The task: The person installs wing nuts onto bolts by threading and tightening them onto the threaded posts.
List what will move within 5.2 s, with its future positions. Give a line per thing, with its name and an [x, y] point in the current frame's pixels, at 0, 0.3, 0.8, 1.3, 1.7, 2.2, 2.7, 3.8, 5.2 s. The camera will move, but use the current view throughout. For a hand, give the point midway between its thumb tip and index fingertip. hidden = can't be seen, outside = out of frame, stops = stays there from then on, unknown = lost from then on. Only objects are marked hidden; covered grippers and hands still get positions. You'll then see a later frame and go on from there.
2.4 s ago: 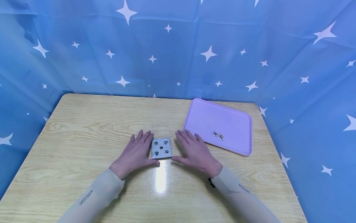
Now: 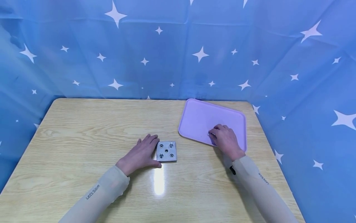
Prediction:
small metal wing nut: [210, 133] [210, 133] [209, 133] [200, 135] [195, 137] [190, 140] [186, 137] [170, 144] [170, 144]
right hand: [214, 134] [215, 134] [213, 135] [203, 136] [198, 138] [193, 142] [187, 139] [174, 143] [174, 144]

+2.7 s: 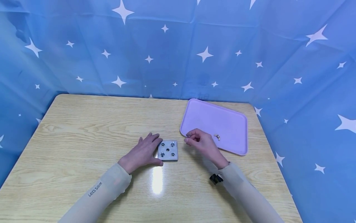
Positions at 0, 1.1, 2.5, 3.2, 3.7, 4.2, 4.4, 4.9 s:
small metal wing nut: [188, 137] [173, 143] stops
right hand: [189, 138] [176, 142] stops

